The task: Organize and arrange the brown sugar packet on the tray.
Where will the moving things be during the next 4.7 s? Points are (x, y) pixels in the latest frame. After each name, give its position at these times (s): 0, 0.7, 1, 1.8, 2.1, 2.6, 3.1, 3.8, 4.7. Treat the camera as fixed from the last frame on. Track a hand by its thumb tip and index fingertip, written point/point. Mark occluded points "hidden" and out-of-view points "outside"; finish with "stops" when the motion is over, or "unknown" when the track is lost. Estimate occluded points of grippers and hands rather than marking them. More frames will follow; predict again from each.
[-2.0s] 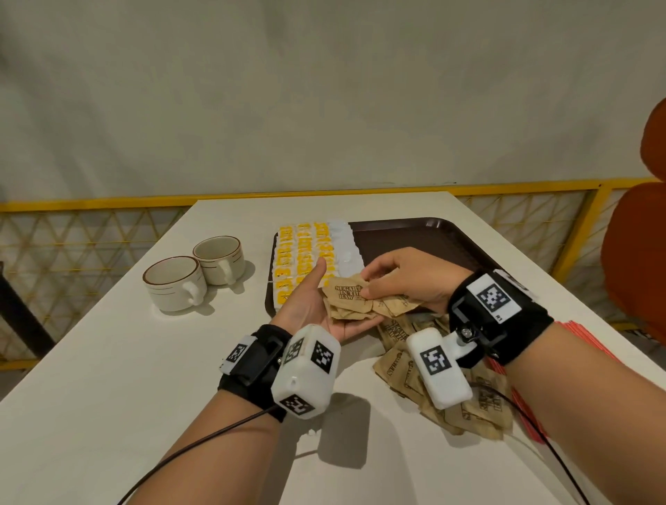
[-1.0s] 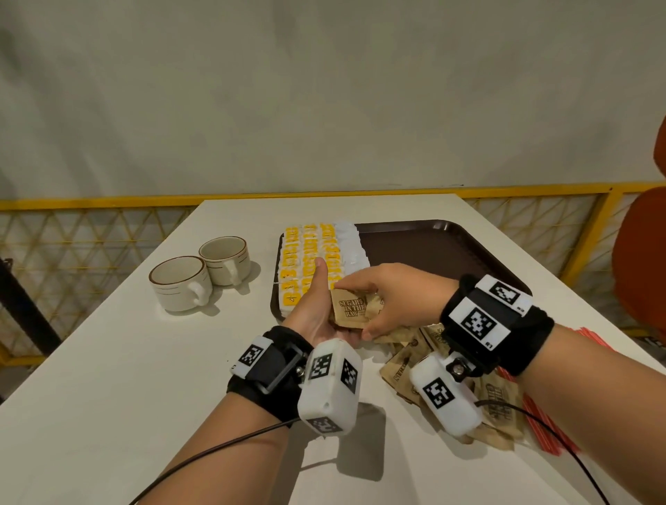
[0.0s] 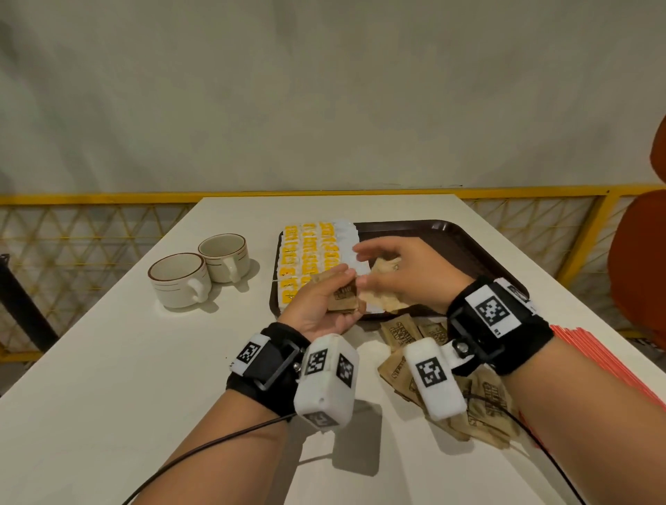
stack of brown sugar packets: (344, 295) (329, 285) (342, 295) (356, 303) (342, 295) (334, 287) (325, 283) (341, 291) (357, 299)
left hand: (359, 272)/(358, 265) (351, 273)/(343, 262) (324, 246)/(368, 275) (388, 304)/(389, 288) (371, 289)/(370, 272) (365, 278)/(357, 257) (351, 274)/(344, 256) (348, 259)/(358, 258) (364, 272)/(380, 274)
right hand: (355, 280)/(351, 250) (374, 290)/(370, 273) (379, 261)/(374, 256) (374, 253)/(364, 260) (376, 281)/(372, 269) (372, 296)/(377, 284) (387, 279)/(380, 274) (388, 283)/(384, 277) (354, 330)/(336, 282)

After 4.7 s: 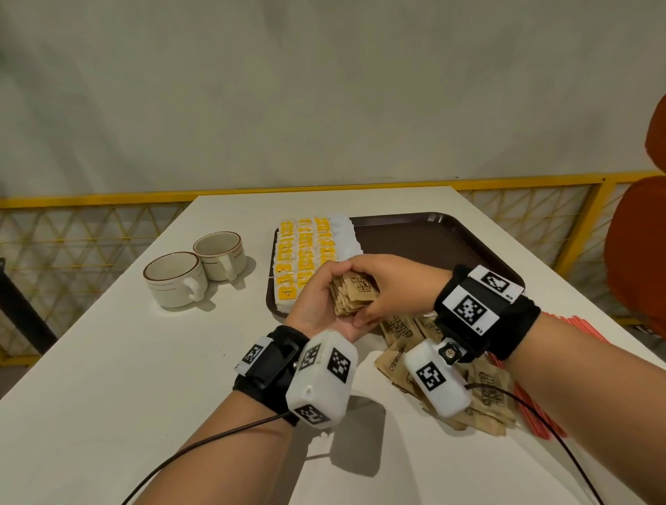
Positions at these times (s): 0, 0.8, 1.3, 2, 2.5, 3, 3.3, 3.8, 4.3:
stack of brown sugar packets: (353, 293) (348, 276) (355, 290) (360, 284) (320, 204) hidden hidden hidden hidden
brown sugar packet: hidden hidden hidden hidden (395, 160) (368, 201) (367, 209) (364, 218) (363, 218)
left hand: (358, 266)/(375, 267) (380, 283)/(377, 260) (380, 300)/(388, 281) (363, 256)/(389, 272) (333, 186)/(343, 187) (356, 195)/(356, 198) (357, 202)/(354, 203) (355, 210)/(354, 212) (352, 212)/(351, 212)
right hand: (350, 324)/(332, 276) (352, 313)/(328, 259) (367, 292)/(360, 277) (368, 297)/(366, 285) (395, 171)/(393, 163) (374, 211)/(378, 201) (372, 215)/(376, 207) (371, 226)/(376, 216) (370, 228)/(376, 217)

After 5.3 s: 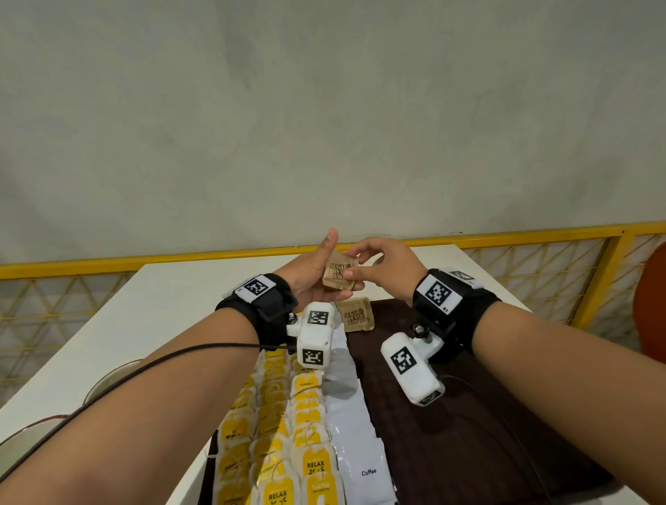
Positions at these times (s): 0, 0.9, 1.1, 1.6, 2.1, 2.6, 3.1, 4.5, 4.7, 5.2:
stack of brown sugar packets: (339, 271) (341, 268) (341, 266) (330, 252) (332, 258) hidden hidden hidden hidden hidden
brown sugar packet: hidden hidden hidden (354, 260) (362, 261) (373, 315) (366, 317) (361, 325) stops
left hand: (336, 225)/(363, 264) (342, 229)/(363, 256) (340, 226)/(360, 252) (345, 241)/(344, 245) (337, 251)/(330, 238) (351, 296)/(349, 298) (345, 303)/(340, 303) (344, 300)/(341, 300) (342, 294)/(338, 294) (350, 319)/(349, 315)
right hand: (343, 272)/(346, 255) (341, 270)/(347, 253) (341, 267)/(347, 253) (358, 260)/(360, 252) (365, 262)/(365, 257) (378, 320)/(380, 313) (369, 323)/(374, 316) (368, 332)/(375, 316) (374, 324)/(384, 314) (369, 330)/(368, 330)

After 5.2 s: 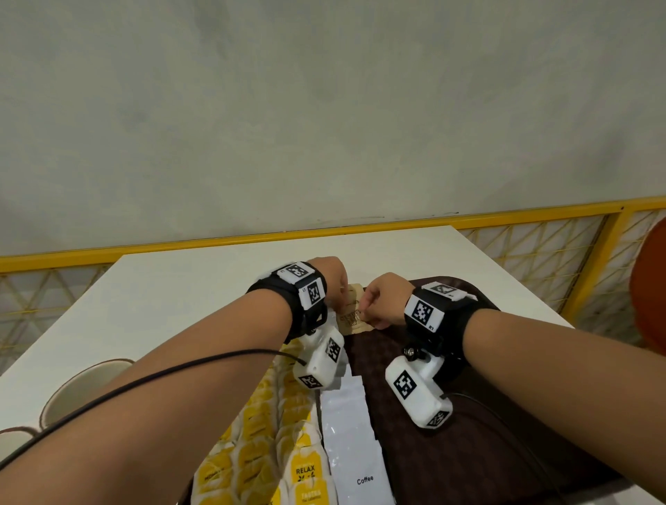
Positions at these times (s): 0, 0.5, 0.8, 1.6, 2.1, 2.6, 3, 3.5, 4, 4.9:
brown sugar packet: hidden hidden hidden hidden hidden hidden (375, 298) (369, 324) (367, 343) (365, 339)
left hand: (342, 307)/(341, 302) (335, 279)/(334, 277) (327, 280)/(326, 279) (325, 285)/(323, 285) (323, 284)/(323, 286) (349, 241)/(359, 227) (357, 280)/(362, 284) (351, 306)/(348, 305) (351, 302)/(342, 301) (291, 293)/(314, 304)
right hand: (362, 318)/(361, 318) (356, 339)/(358, 322) (351, 332)/(355, 316) (360, 319)/(365, 306) (356, 316)/(364, 307) (344, 256)/(339, 257) (374, 294)/(372, 296) (367, 322)/(374, 322) (381, 338)/(382, 321) (353, 367)/(343, 357)

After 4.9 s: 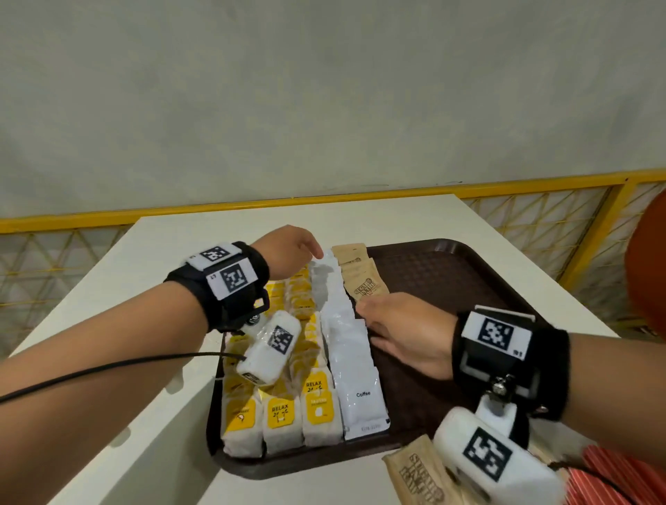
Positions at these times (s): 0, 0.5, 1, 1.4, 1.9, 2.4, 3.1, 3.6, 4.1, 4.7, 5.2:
bunch of brown sugar packets: hidden hidden hidden hidden hidden hidden (475, 467) (475, 467) (475, 467) (475, 467) (469, 439)
brown sugar packet: (418, 474) (418, 474) (418, 474) (418, 474) (418, 474) (418, 474) (418, 474) (418, 474) (418, 474) (418, 474) (410, 433)
left hand: (301, 246)/(321, 257) (311, 249)/(326, 254) (346, 258)/(337, 257) (345, 259)/(338, 255) (348, 252)/(338, 246) (350, 259)/(343, 254) (310, 228)/(316, 230) (339, 246)/(343, 249) (343, 247)/(344, 251) (338, 242)/(346, 244) outside/(460, 495)
right hand: (355, 308)/(346, 302) (366, 290)/(358, 275) (359, 284)/(378, 271) (361, 282)/(378, 272) (371, 278)/(375, 265) (371, 282)/(382, 263) (372, 256)/(368, 250) (376, 288)/(374, 276) (376, 283)/(374, 267) (386, 277)/(391, 270) outside/(482, 453)

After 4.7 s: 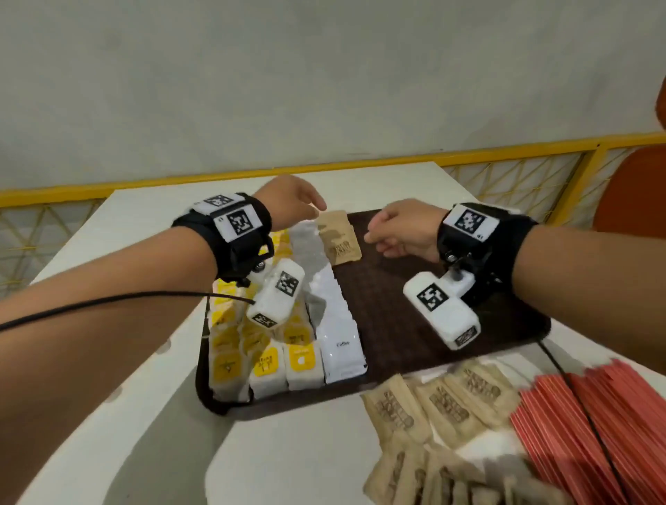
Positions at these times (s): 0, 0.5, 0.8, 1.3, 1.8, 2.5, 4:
bunch of brown sugar packets: (450, 408) (441, 385) (430, 387) (439, 362) (473, 468) (422, 334) (357, 345)
brown sugar packet: (395, 410) (388, 381) (374, 388) (369, 386) (378, 386) (330, 331) (296, 350)
left hand: (318, 208)/(326, 210) (412, 462)/(429, 425) (396, 469)/(419, 413) (387, 470)/(383, 424) (387, 475)/(375, 438) (332, 395)/(308, 352) (320, 378)/(329, 368)
right hand: (365, 240)/(370, 234) (493, 434)/(450, 391) (468, 449)/(408, 385) (464, 429)/(465, 410) outside/(474, 498) (456, 436)/(427, 366) (346, 401)/(346, 384)

